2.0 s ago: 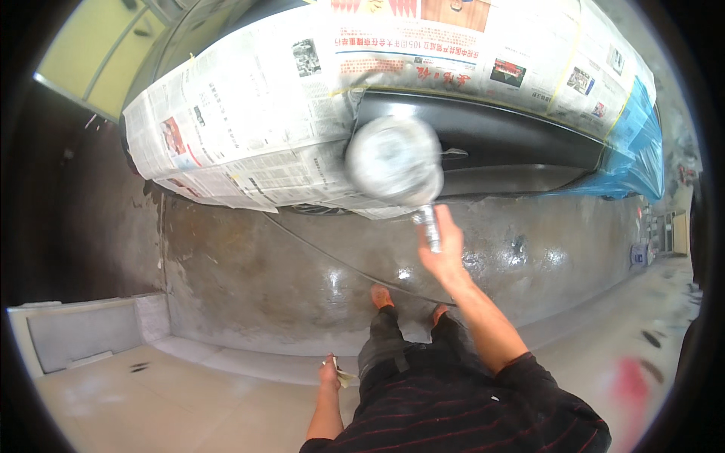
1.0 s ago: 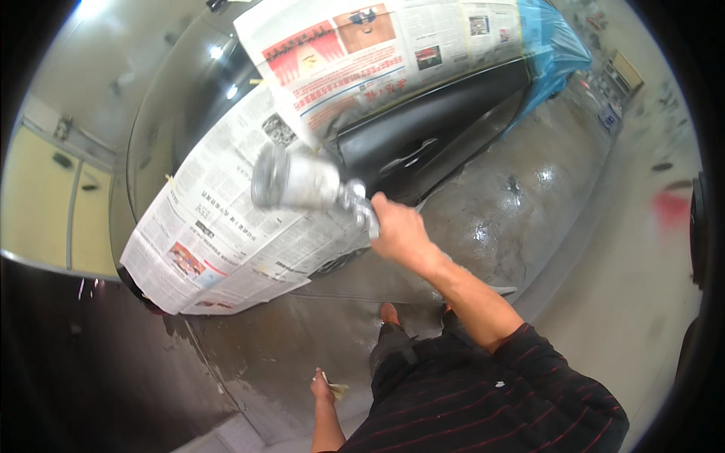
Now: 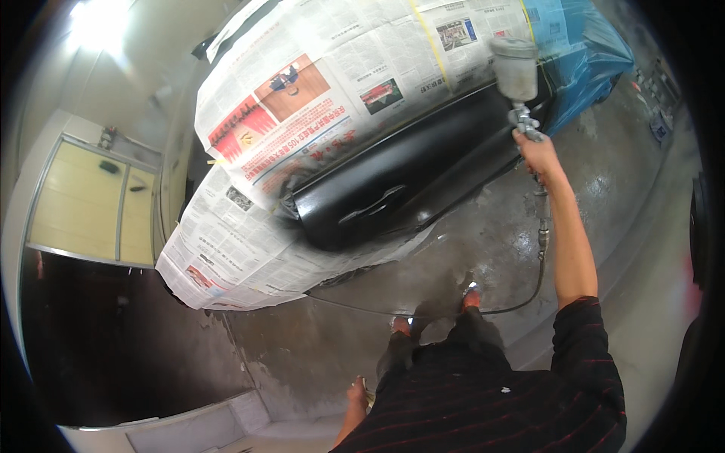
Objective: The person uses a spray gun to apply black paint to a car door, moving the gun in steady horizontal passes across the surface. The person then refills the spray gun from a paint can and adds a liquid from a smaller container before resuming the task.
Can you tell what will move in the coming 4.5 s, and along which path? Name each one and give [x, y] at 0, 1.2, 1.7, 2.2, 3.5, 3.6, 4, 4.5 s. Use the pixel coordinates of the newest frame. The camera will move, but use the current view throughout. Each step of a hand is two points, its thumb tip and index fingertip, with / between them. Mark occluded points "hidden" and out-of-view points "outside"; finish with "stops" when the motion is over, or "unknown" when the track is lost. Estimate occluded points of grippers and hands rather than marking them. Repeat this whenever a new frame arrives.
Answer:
silver paint spray gun with cup: [518, 93] [513, 70] [565, 52] [524, 49] [501, 62] [540, 57] [578, 103] [407, 241]
small pale yellow cloth: [368, 395] [379, 377] [386, 377] [410, 379] [393, 380] [395, 380] [398, 404] [375, 398]
long grey air hose: [436, 316] [526, 278] [531, 258] [539, 265] [530, 280] [531, 284] [516, 263] [438, 293]
left hand: [359, 376]/[360, 385] [383, 368]/[378, 370] [387, 368]/[384, 370] [411, 362]/[406, 368] [390, 364]/[392, 367] [393, 363]/[395, 367] [389, 378]/[392, 386] [368, 374]/[371, 383]
right hand: [513, 132]/[516, 144] [513, 107]/[519, 120] [558, 71]/[565, 85] [531, 80]/[540, 90] [507, 100]/[517, 111] [539, 86]/[548, 98] [566, 130]/[567, 140] [440, 270]/[443, 257]

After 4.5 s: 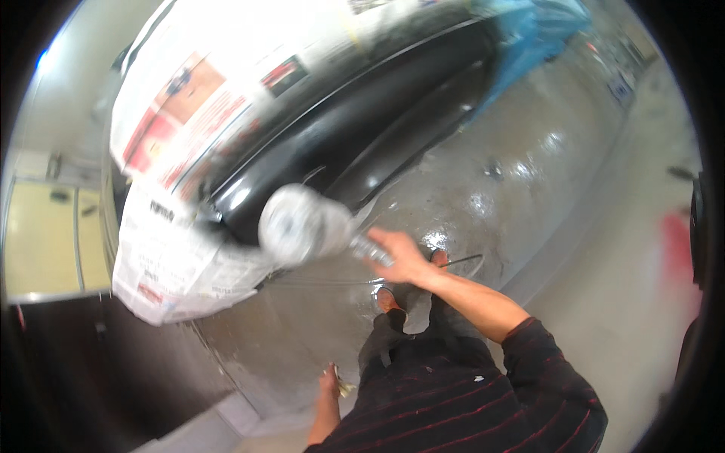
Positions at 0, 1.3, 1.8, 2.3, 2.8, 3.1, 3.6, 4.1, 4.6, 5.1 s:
silver paint spray gun with cup: [326, 232] [384, 267] [425, 203] [504, 152] [373, 289] [341, 294] [313, 284] [327, 245] [308, 302] [305, 231]
small pale yellow cloth: [343, 386] [314, 422] [311, 409] [309, 396] [307, 383] [317, 381] [317, 383] [317, 377] [334, 343] [357, 337]
long grey air hose: [368, 283] [446, 251] [437, 250] [438, 247] [419, 260] [404, 262] [405, 271] [344, 275] [370, 271] [330, 279]
left hand: [330, 363]/[336, 371] [314, 400]/[315, 408] [326, 393]/[323, 399] [321, 389]/[321, 388] [309, 360]/[306, 367] [319, 355]/[315, 354] [315, 361]/[316, 366] [315, 355]/[317, 360] [331, 323]/[332, 327] [348, 316]/[353, 321]
right hand: [367, 258]/[369, 243] [405, 267]/[406, 255] [441, 216]/[443, 208] [483, 164]/[484, 165] [391, 283]/[387, 270] [375, 288]/[371, 274] [353, 291]/[354, 279] [360, 266]/[366, 255] [347, 299]/[343, 283] [355, 256]/[353, 239]

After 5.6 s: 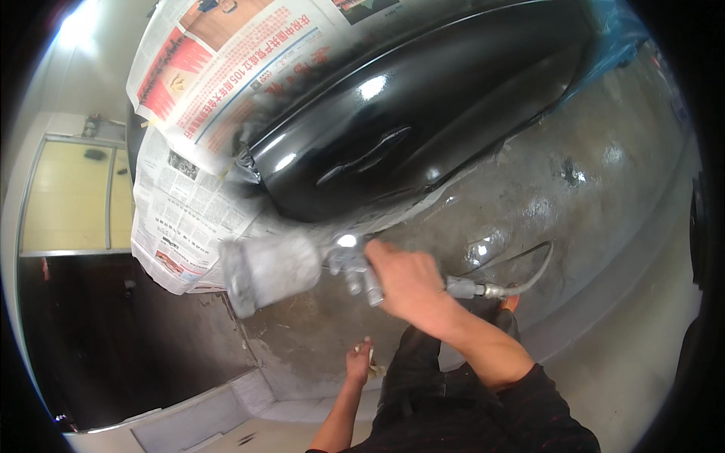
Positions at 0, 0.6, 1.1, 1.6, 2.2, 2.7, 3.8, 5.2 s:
silver paint spray gun with cup: [306, 265] [383, 281] [549, 170] [615, 125] [497, 221] [550, 150] [550, 137] [461, 225]
small pale yellow cloth: [375, 367] [422, 325] [424, 282] [418, 306] [416, 311] hidden hidden [408, 341]
long grey air hose: [504, 260] [519, 289] [543, 272] [553, 267] [555, 276] [557, 284] [532, 285] [440, 278]
left hand: [368, 338]/[373, 344] [406, 300]/[413, 302] [411, 260]/[417, 262] [394, 291]/[403, 290] [392, 304]/[399, 301] [383, 305]/[388, 303] [368, 356]/[353, 349] [379, 342]/[387, 336]
right hand: [380, 275]/[382, 257] [431, 290]/[434, 272] [530, 200]/[532, 199] [592, 133]/[590, 138] [501, 236]/[501, 221] [542, 176]/[543, 176] [541, 159]/[541, 160] [484, 226]/[483, 217]

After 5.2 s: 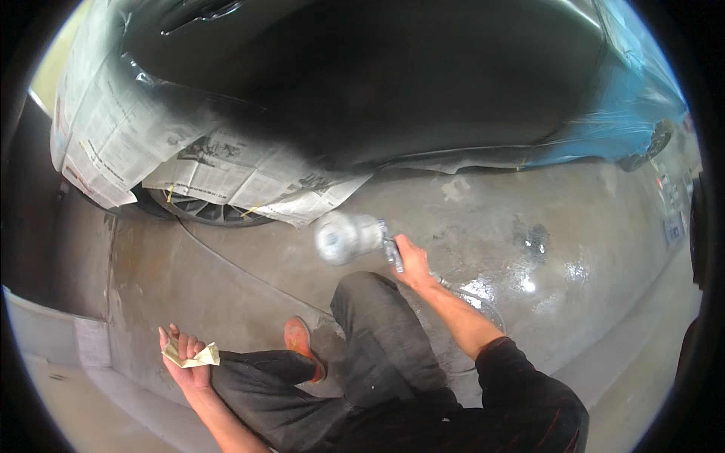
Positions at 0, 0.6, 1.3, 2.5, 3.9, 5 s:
silver paint spray gun with cup: [362, 238] [315, 234] [290, 226] [358, 235] [635, 158] [355, 252]
small pale yellow cloth: [201, 357] [211, 357] [213, 371] hidden [228, 298] hidden
long grey air hose: [300, 300] [292, 315] [279, 317] [450, 357] [480, 366] [580, 298]
left hand: [158, 330]/[170, 326] [171, 323]/[185, 322] [173, 343]/[188, 343] [160, 324]/[171, 321] [194, 262]/[207, 266] [243, 210]/[256, 225]
right hand: [397, 254]/[400, 240] [365, 246]/[362, 227] [340, 239]/[329, 213] [397, 250]/[400, 234] [602, 166]/[596, 176] [400, 289]/[405, 197]

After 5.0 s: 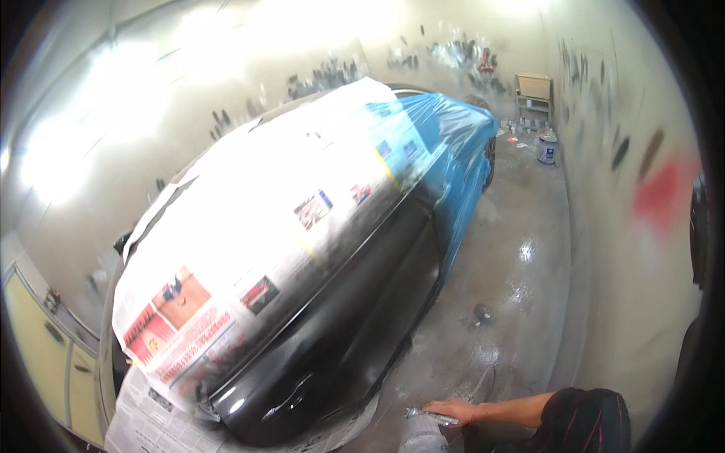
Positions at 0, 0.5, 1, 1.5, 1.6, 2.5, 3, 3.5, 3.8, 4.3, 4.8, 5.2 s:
silver paint spray gun with cup: [424, 430] [487, 389] [507, 390] [514, 381] [507, 384] [448, 315] [473, 209] [387, 387] [411, 325] [456, 286] [438, 341] [463, 308]
long grey air hose: [489, 379] [520, 368] [549, 354] [457, 440] [448, 445] [481, 434] [480, 424] outside outside outside [434, 448] [438, 442]
left hand: [358, 451]/[368, 451] [405, 442]/[407, 448] outside outside outside outside outside outside outside outside outside outside
right hand: [441, 426]/[421, 410] [504, 391]/[488, 365] [516, 390]/[507, 368] [523, 384]/[508, 365] [521, 385]/[505, 366] [466, 343]/[466, 340] [467, 243]/[473, 252] [421, 403]/[424, 400] [426, 360]/[432, 360] [448, 324]/[451, 329] [452, 363]/[451, 356] [465, 337]/[466, 333]

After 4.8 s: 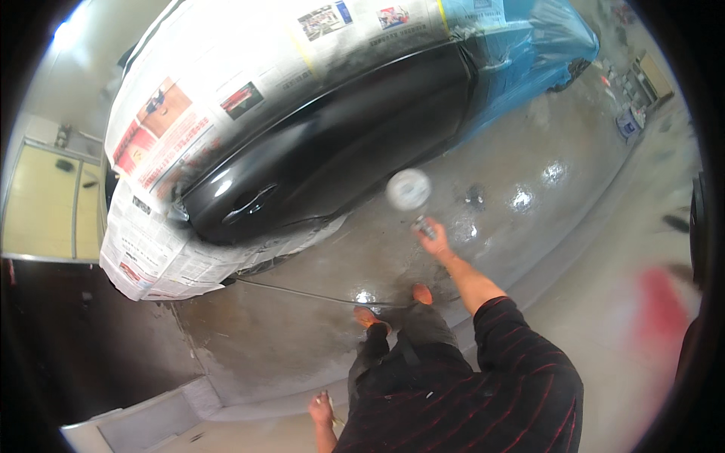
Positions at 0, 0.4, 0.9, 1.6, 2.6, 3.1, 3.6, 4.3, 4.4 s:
silver paint spray gun with cup: [412, 203] [455, 185] [330, 355] [208, 413] [187, 401] [162, 389] [173, 370] [191, 334] [211, 332]
small pale yellow cloth: [336, 420] [349, 439] [306, 436] [225, 416] hidden hidden hidden [166, 324] [165, 322]
long grey air hose: [357, 302] [366, 297] [307, 319] [276, 362] [259, 357] [220, 343] [209, 343] [197, 303] [201, 312]
left hand: [324, 394]/[322, 397] [338, 417]/[337, 418] [336, 366]/[318, 355] [208, 400]/[201, 394] [182, 390]/[180, 386] [160, 379]/[163, 375] [177, 362]/[171, 351] [175, 330]/[165, 301] [174, 327]/[165, 297]
right hand: [413, 231]/[416, 225] [440, 214]/[444, 210] [348, 347]/[335, 334] [294, 393]/[280, 376] [281, 395]/[264, 383] [224, 396]/[214, 383] [200, 377]/[189, 354] [202, 333]/[211, 319] [202, 323]/[207, 318]

